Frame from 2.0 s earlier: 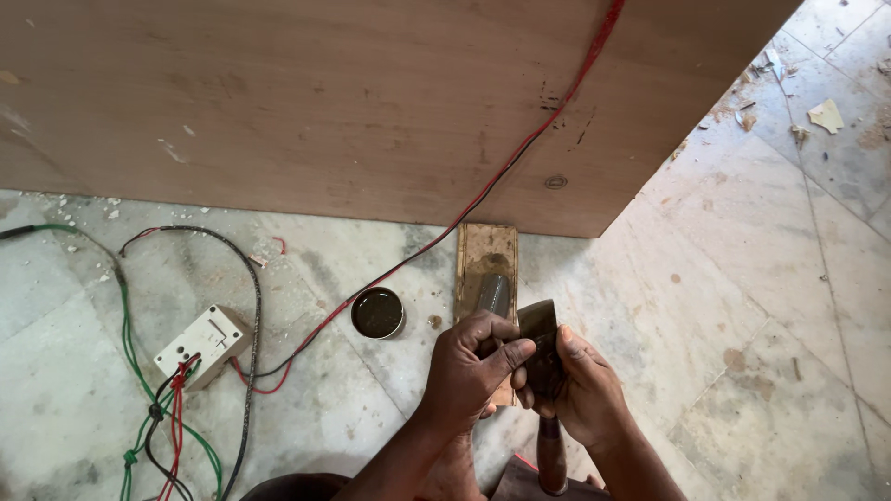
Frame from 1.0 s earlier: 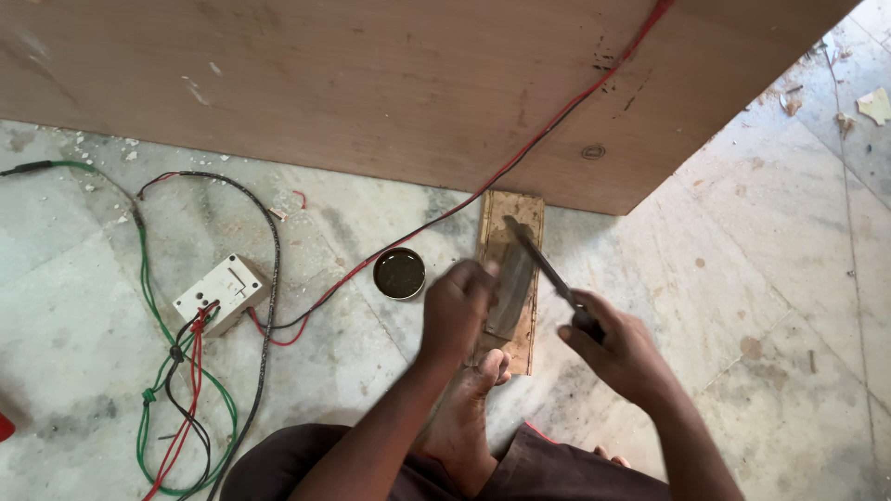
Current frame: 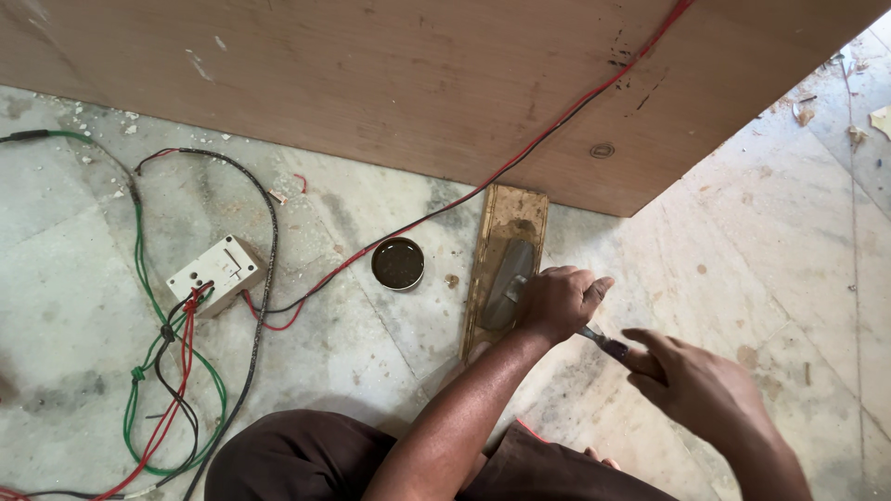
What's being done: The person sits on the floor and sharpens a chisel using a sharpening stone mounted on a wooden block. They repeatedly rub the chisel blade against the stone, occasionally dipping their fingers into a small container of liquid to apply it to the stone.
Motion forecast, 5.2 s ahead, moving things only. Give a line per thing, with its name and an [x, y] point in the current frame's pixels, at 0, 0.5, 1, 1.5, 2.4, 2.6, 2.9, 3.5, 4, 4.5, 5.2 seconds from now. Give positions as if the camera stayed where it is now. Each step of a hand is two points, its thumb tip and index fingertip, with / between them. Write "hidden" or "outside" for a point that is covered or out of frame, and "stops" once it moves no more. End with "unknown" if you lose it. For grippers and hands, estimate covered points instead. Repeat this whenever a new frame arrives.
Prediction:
wide chisel with wooden handle: [596, 338] [603, 319] [595, 321] [600, 315] [600, 311] [591, 350] [601, 322] [596, 358] [593, 295] [608, 295] [597, 353]
left hand: [610, 279]/[582, 294] [624, 317]/[580, 317] [606, 296]/[577, 310] [616, 281]/[586, 297] [624, 269]/[587, 289] [603, 319]/[570, 338] [615, 287]/[578, 308] [600, 330]/[569, 349] [601, 279]/[575, 294] [616, 264]/[590, 281] [604, 313]/[575, 333]
right hand: [631, 379]/[633, 336] [646, 353]/[650, 324] [630, 353]/[633, 332] [629, 338]/[638, 317] [635, 334]/[646, 315] [629, 364]/[631, 341] [634, 354]/[641, 334] [627, 367]/[634, 350] [629, 325]/[639, 311] [639, 317]/[648, 309] [634, 360]/[643, 346]

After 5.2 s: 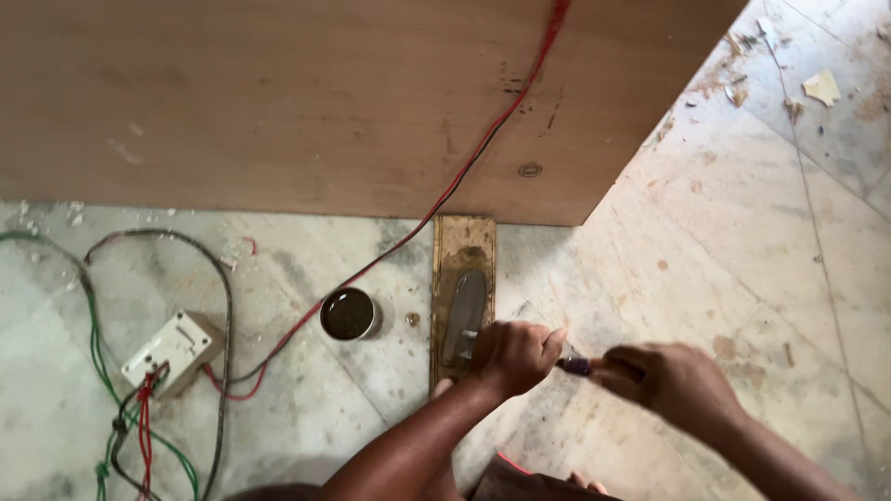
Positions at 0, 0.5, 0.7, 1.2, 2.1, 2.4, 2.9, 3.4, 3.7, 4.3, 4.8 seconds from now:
wide chisel with wooden handle: [561, 363] [563, 354] [561, 328] [570, 341] [567, 351] [572, 318] [587, 300] [534, 336] [485, 329] [458, 320] [468, 321]
left hand: [562, 322]/[541, 345] [562, 326]/[541, 348] [566, 298]/[545, 320] [569, 309]/[551, 332] [572, 316]/[553, 340] [580, 281]/[558, 304] [607, 269]/[583, 273] [499, 346]/[507, 344] [466, 327]/[468, 316] [428, 318]/[432, 317] [444, 319]/[449, 317]
right hand: [594, 366]/[604, 349] [590, 358]/[602, 349] [596, 343]/[610, 334] [605, 361]/[618, 352] [602, 369]/[615, 355] [606, 334]/[625, 326] [625, 314]/[657, 313] [595, 340]/[543, 379] [552, 360]/[500, 380] [508, 305]/[484, 326] [498, 321]/[492, 334]

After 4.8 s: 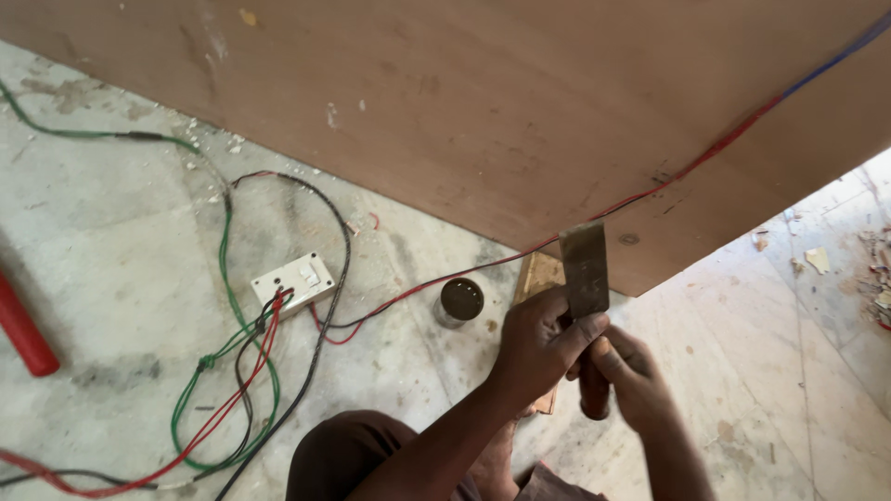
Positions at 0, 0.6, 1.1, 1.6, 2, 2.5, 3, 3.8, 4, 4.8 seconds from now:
wide chisel with wooden handle: [590, 331] [547, 298] [523, 300] [552, 304] [553, 313] [528, 302] [564, 327] [621, 384] [617, 383] [602, 384]
left hand: [600, 321]/[595, 322] [564, 331]/[566, 340] [567, 333]/[567, 342] [567, 336]/[569, 344] [562, 345]/[571, 343] [578, 337]/[572, 337] [581, 351]/[581, 358] [608, 382]/[614, 383] [603, 381]/[607, 378] [587, 384]/[583, 378]
right hand: [605, 339]/[581, 351] [548, 305]/[559, 298] [525, 311]/[525, 302] [563, 322]/[557, 308] [552, 323]/[558, 312] [530, 306]/[530, 306] [572, 336]/[576, 323] [629, 394]/[631, 383] [624, 390]/[627, 382] [598, 391]/[602, 371]

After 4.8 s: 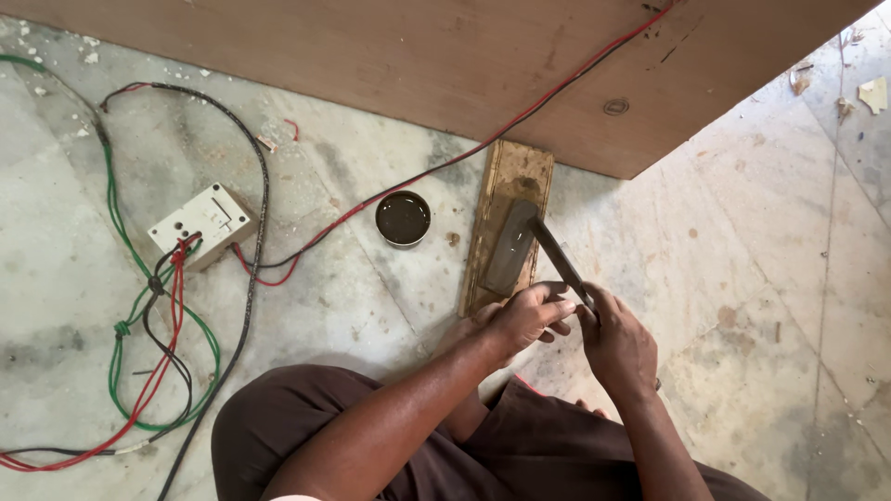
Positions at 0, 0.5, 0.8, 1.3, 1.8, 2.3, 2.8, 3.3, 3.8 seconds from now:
wide chisel with wooden handle: [588, 301] [582, 303] [575, 302] [589, 280] [586, 300] [598, 318] [614, 325] [623, 328] [620, 331]
left hand: [570, 302]/[569, 290] [568, 306]/[570, 297] [568, 307]/[568, 297] [563, 290]/[574, 269] [567, 309]/[582, 286] [577, 285]/[579, 288] [592, 302]/[583, 309] [557, 256]/[562, 242] [552, 252]/[555, 248]
right hand: [582, 308]/[588, 285] [580, 311]/[580, 287] [578, 319]/[574, 285] [588, 299]/[587, 269] [587, 313]/[584, 274] [584, 314]/[583, 299] [581, 318]/[629, 276] [584, 315]/[628, 278] [583, 318]/[623, 281]

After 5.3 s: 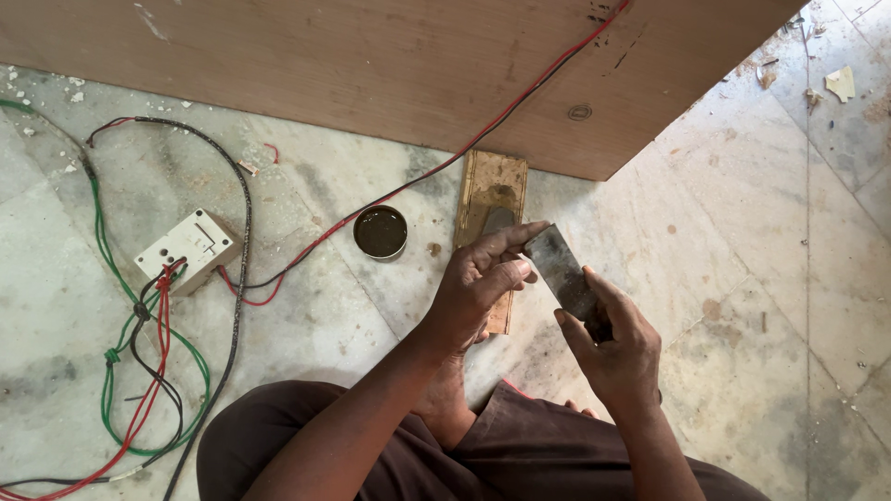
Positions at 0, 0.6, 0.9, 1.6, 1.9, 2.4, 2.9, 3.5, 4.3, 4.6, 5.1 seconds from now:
wide chisel with wooden handle: [592, 319] [595, 311] [587, 329] [573, 336] [580, 331] [583, 324] [573, 344] [573, 345] [620, 318] [612, 317] [595, 313]
left hand: [523, 269]/[544, 228] [517, 262]/[545, 234] [539, 266]/[539, 251] [553, 296]/[543, 296] [540, 283]/[538, 293] [537, 277]/[520, 294] [492, 238]/[524, 294] [475, 230]/[526, 293] [481, 256]/[474, 223] [503, 264]/[464, 252] [497, 247]/[457, 231]
right hand: [560, 316]/[589, 269] [571, 311]/[593, 270] [608, 305]/[565, 301] [597, 311]/[555, 316] [593, 309]/[557, 307] [590, 312]/[576, 324] [584, 314]/[554, 317] [584, 309]/[555, 318] [617, 286]/[598, 278] [617, 277]/[594, 264] [550, 294]/[563, 257]

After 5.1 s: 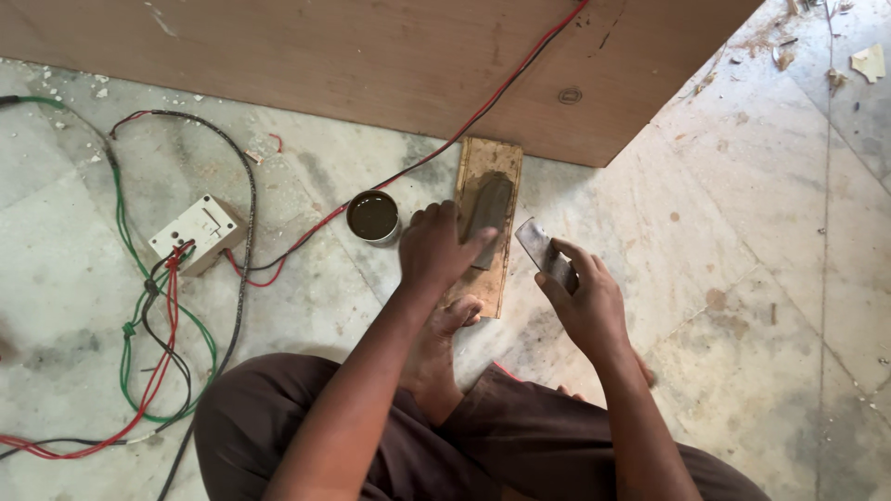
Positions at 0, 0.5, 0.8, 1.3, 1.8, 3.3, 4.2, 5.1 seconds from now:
wide chisel with wooden handle: [585, 296] [579, 256] [576, 249] [582, 258] [582, 285] [585, 243] [595, 249] [568, 292]
left hand: [492, 232]/[456, 216] [494, 280]/[500, 236] [496, 279]/[500, 232] [493, 286]/[494, 238] [503, 288]/[504, 225] [524, 262]/[509, 203] [520, 275]/[499, 236] [487, 330]/[487, 252]
right hand: [540, 277]/[557, 241] [510, 240]/[507, 218] [508, 238]/[503, 217] [508, 248]/[498, 228] [510, 248]/[497, 223] [510, 225]/[507, 208] [511, 230]/[527, 224] [493, 268]/[494, 260]

